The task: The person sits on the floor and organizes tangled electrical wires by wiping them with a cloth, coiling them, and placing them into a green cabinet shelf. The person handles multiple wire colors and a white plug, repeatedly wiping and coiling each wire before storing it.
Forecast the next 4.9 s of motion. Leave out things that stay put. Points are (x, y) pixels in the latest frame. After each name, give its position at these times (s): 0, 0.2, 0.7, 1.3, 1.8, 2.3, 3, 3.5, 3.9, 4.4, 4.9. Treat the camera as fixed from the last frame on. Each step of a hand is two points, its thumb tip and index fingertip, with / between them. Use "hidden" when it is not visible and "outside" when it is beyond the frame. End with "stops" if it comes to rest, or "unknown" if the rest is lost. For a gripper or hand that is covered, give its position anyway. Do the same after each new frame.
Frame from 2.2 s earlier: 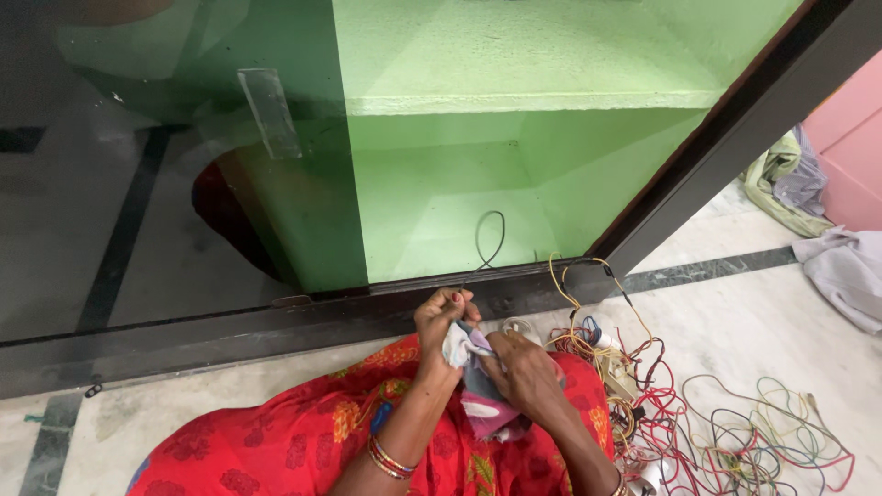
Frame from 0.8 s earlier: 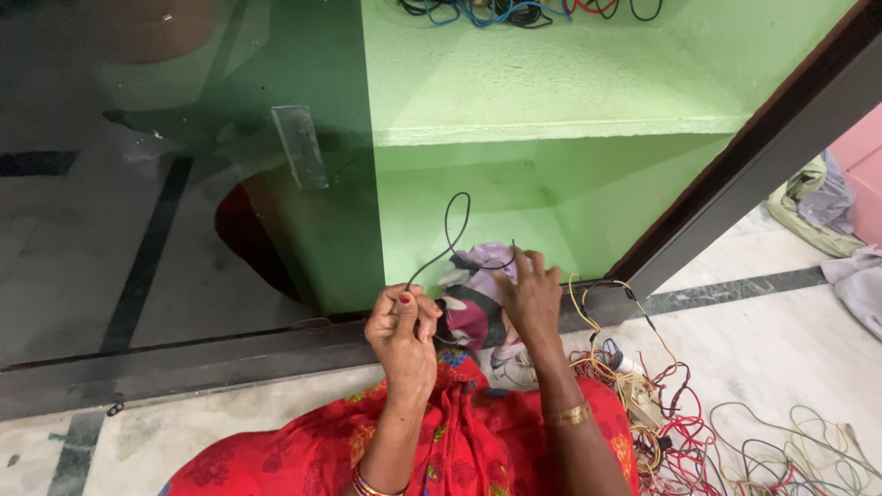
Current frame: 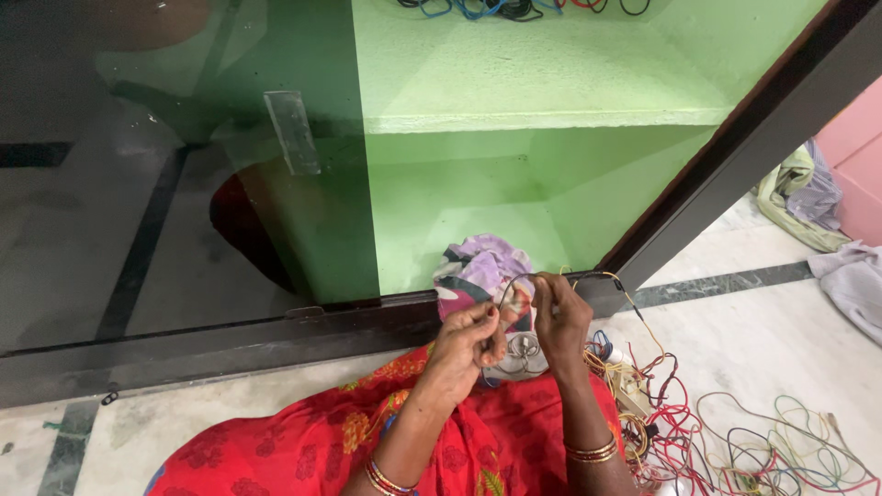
thin black wire: (513, 281) (502, 296) (443, 290) (464, 303) (525, 338) (502, 313) (441, 285) (484, 321) (517, 339) (518, 340) (501, 331)
left hand: (493, 312)/(509, 320) (488, 306)/(504, 314) (444, 286)/(440, 259) (482, 307)/(483, 278) (507, 321)/(519, 340) (489, 313)/(515, 327) (452, 287)/(461, 275) (498, 322)/(502, 314) (510, 325)/(523, 344) (504, 320)/(517, 342) (490, 311)/(501, 332)
right hand: (538, 280)/(538, 277) (520, 293)/(519, 290) (470, 362)/(468, 356) (486, 370)/(484, 364) (542, 329)/(545, 326) (503, 312)/(497, 308) (485, 389)/(476, 375) (545, 367)/(527, 359) (534, 324)/(532, 331) (526, 320)/(525, 307) (521, 330)/(502, 306)

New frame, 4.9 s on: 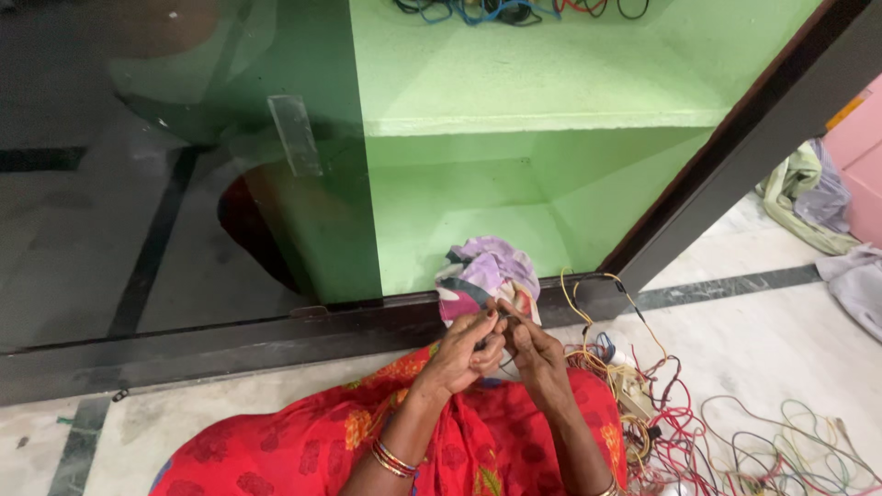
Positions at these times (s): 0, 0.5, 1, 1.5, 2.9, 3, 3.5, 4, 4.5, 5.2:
thin black wire: (500, 331) (511, 342) (508, 335) (508, 351) (529, 205) (532, 170) outside outside outside outside
left hand: (489, 311)/(499, 332) (490, 316)/(499, 336) (506, 325)/(507, 319) (498, 318)/(508, 330) (505, 183)/(504, 187) (505, 147)/(506, 153) outside outside outside outside
right hand: (519, 330)/(502, 306) (514, 322)/(507, 312) (518, 321)/(510, 311) (515, 329)/(507, 315) (551, 192)/(550, 176) (555, 150)/(560, 133) outside outside outside (461, 2)/outside

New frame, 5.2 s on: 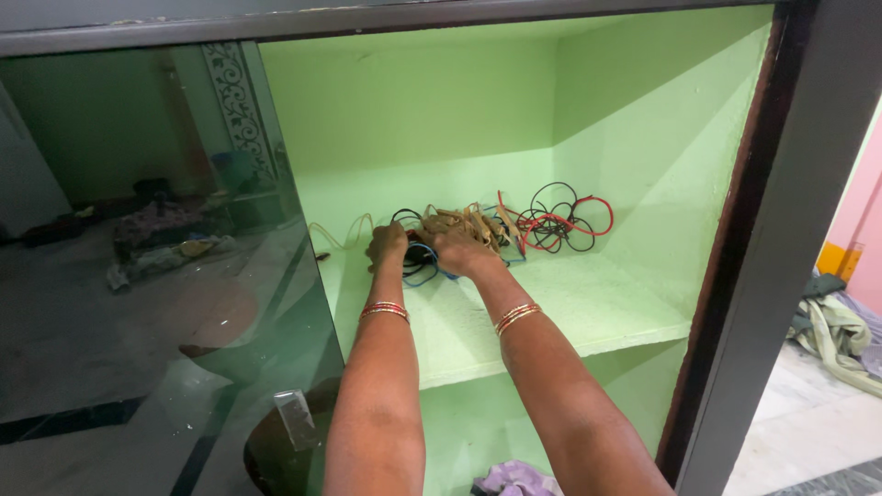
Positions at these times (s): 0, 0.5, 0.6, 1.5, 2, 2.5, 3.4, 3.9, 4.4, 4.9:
thin black wire: (408, 231) (410, 232) (410, 234) (383, 244) (398, 253) (398, 253) (398, 253) hidden hidden hidden
left hand: (395, 225)/(388, 233) (403, 225)/(395, 235) (402, 229)/(394, 237) (396, 230)/(369, 234) (444, 258)/(422, 250) (512, 365)/(505, 348) outside outside outside outside
right hand: (448, 252)/(417, 227) (449, 252)/(422, 228) (452, 252)/(425, 227) (461, 246)/(454, 228) (481, 288)/(478, 264) (517, 366)/(509, 348) outside outside outside outside

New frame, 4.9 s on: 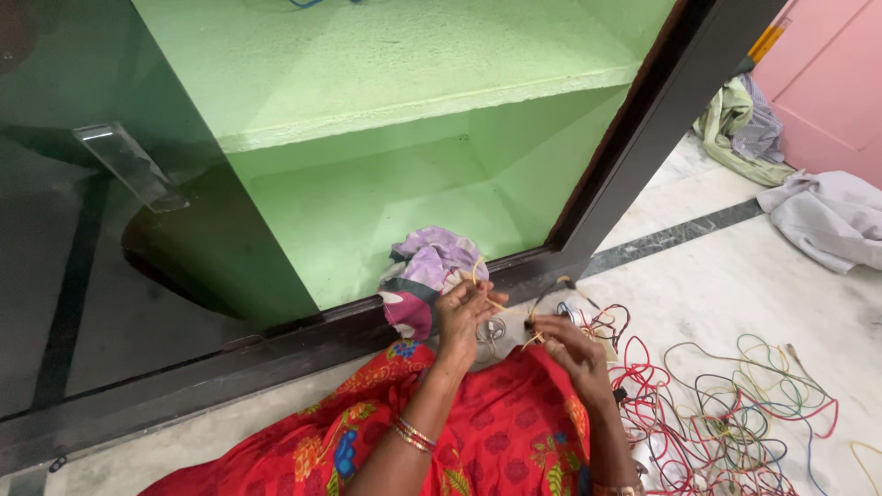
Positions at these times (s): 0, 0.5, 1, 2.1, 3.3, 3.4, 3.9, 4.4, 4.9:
white switch box with yellow wires: (565, 338) (542, 332) (525, 328) (551, 323) (522, 307) (525, 308) (510, 338) (477, 329) (485, 361)
short red wire: hidden hidden hidden hidden (535, 296) (537, 299) (507, 322) (480, 321) (495, 333)
left hand: (483, 283)/(490, 286) (506, 223)/(514, 226) (502, 230)/(515, 236) (337, 271)/(348, 271) (429, 327)/(452, 369) (435, 323)/(452, 356) (503, 351)/(493, 305) (464, 336)/(468, 297) (465, 363)/(486, 325)
right hand: (543, 343)/(534, 327) (521, 428)/(499, 396) (555, 343)/(547, 316) (646, 314)/(646, 308) (550, 308)/(550, 302) (551, 309)/(551, 304) (526, 346)/(526, 340) (532, 429)/(521, 381) (510, 318)/(507, 318)

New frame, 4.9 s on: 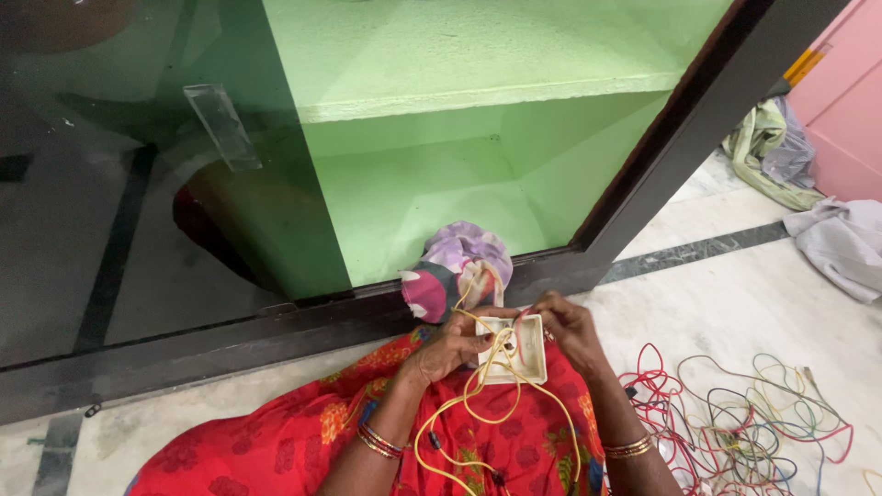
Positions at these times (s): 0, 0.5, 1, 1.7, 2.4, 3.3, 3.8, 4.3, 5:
purple, pink and grey patterned cloth: (456, 269) (456, 269) (456, 269) (456, 269) (456, 269) (463, 259) (463, 265) (448, 289) (447, 317)
white switch box with yellow wires: (511, 349) (498, 313) (487, 296) (393, 262) (406, 264) (412, 292) (406, 287) (421, 295) (423, 298)
short red wire: (521, 325) (625, 325) hidden hidden hidden hidden hidden hidden hidden
left hand: (497, 345)/(517, 313) (498, 339)/(493, 279) (500, 346)/(498, 264) (414, 284)/(386, 229) (424, 289)/(402, 236) (435, 330)/(416, 259) (432, 325)/(410, 259) (452, 325)/(421, 259) (450, 327)/(436, 268)
right hand: (537, 312)/(533, 312) (655, 331)/(663, 322) (497, 313)/(490, 309) (545, 391)/(533, 368) (795, 377)/(788, 372) (448, 302)/(434, 248) (487, 265)/(482, 250) (472, 291)/(465, 277) (464, 318)/(472, 325)

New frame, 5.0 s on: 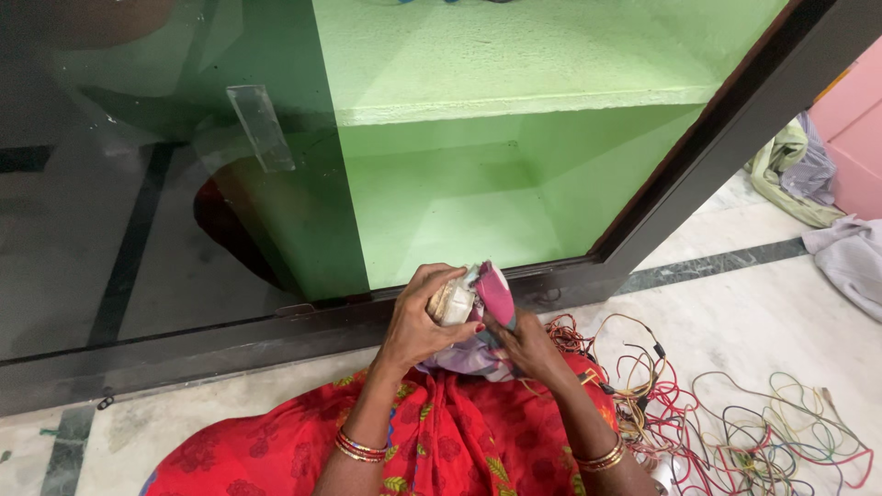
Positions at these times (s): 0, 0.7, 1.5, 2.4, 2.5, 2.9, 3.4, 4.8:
purple, pink and grey patterned cloth: (482, 320) (514, 358) (525, 343) (573, 342) (571, 340) (565, 342) (578, 328) (678, 310)
white switch box with yellow wires: (452, 300) (445, 290) (452, 349) (430, 342) (437, 349) (436, 363) (410, 353) (406, 358)
left hand: (478, 330)/(465, 272) (464, 306)/(446, 263) (508, 326)/(505, 327) (494, 327)/(489, 335) (509, 335)/(505, 340) (522, 331)/(514, 340) (492, 305)/(481, 327) (481, 293)/(487, 315)
right hand: (487, 321)/(494, 329) (554, 363)/(541, 342) (533, 344)/(523, 325) (582, 338)/(576, 330) (570, 337)/(556, 325) (551, 333)/(539, 322) (605, 324)/(590, 308) (690, 314)/(694, 297)

